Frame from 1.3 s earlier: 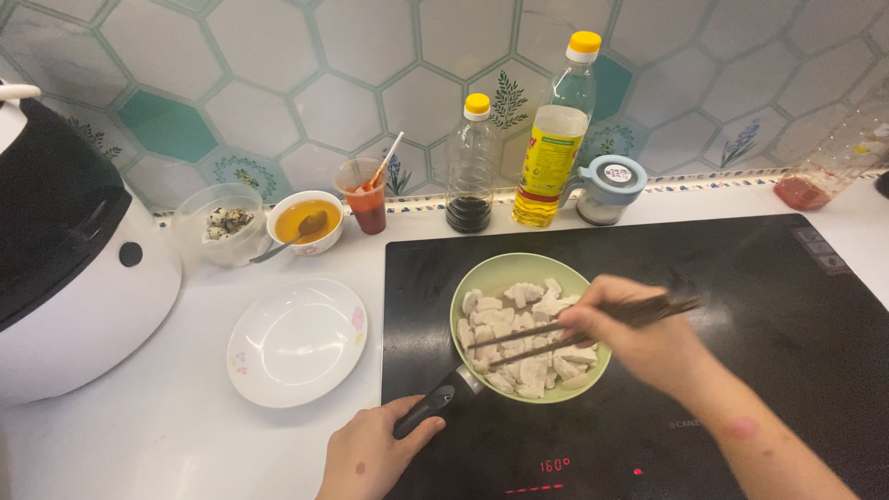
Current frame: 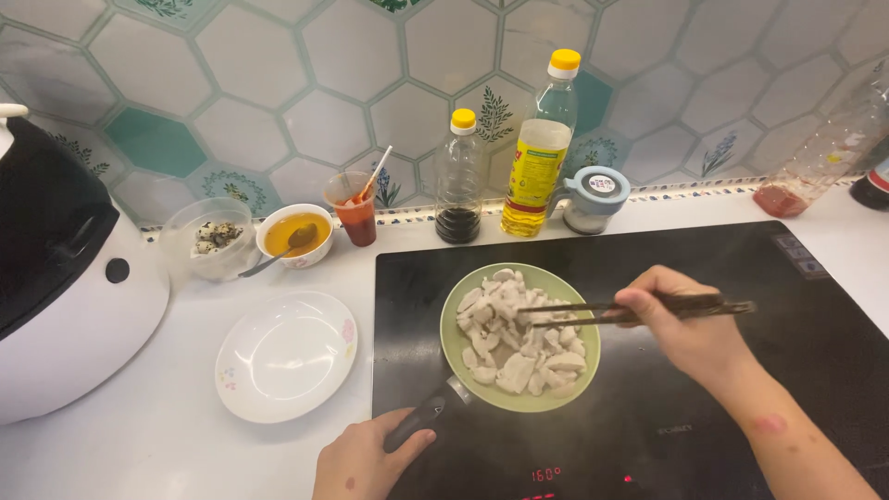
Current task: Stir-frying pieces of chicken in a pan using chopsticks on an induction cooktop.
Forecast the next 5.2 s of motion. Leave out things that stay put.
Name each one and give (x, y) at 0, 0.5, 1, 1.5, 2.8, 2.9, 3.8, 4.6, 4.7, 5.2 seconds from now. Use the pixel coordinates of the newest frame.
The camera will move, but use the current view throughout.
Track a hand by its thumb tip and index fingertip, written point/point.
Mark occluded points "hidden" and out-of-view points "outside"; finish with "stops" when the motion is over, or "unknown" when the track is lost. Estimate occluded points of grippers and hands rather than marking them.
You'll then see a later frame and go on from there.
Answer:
pair of dark wooden chopsticks: (636, 312) (646, 325) (630, 313) (656, 324) (555, 356) (567, 331) (536, 337) (582, 307) (553, 333) (609, 296)
right hand: (622, 301)/(620, 310) (634, 300)/(633, 315) (607, 320)/(612, 316) (640, 316)/(649, 315) (536, 367)/(548, 357) (548, 346)/(557, 341) (518, 341)/(528, 339) (564, 290)/(565, 298) (534, 317)/(544, 325) (598, 276)/(610, 291)

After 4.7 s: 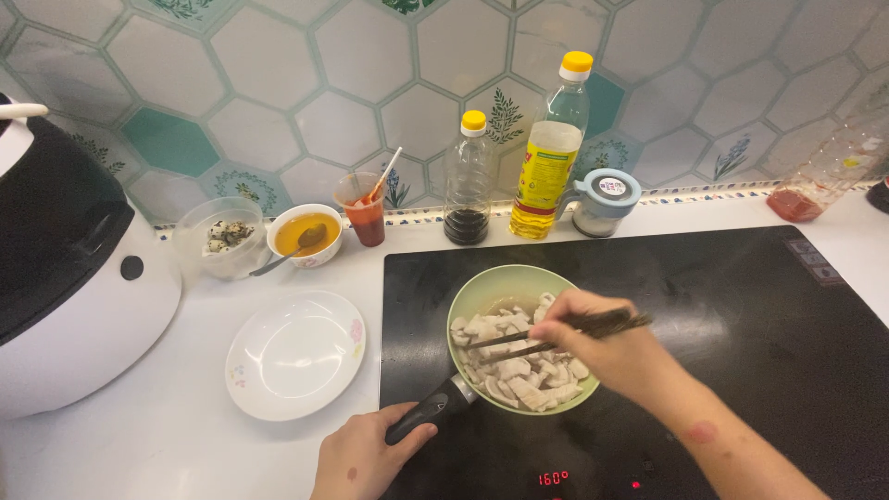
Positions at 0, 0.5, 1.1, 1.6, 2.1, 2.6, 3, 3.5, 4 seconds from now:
pair of dark wooden chopsticks: (561, 337) (619, 302) (592, 310) (604, 303) (609, 308) (616, 322) (604, 326) (606, 325) (622, 321)
right hand: (543, 321)/(552, 329) (608, 281)/(620, 297) (575, 310)/(578, 313) (585, 293)/(593, 303) (588, 307)/(591, 310) (601, 305)/(600, 314) (583, 333)/(589, 331) (594, 320)/(597, 326) (607, 322)/(609, 324)

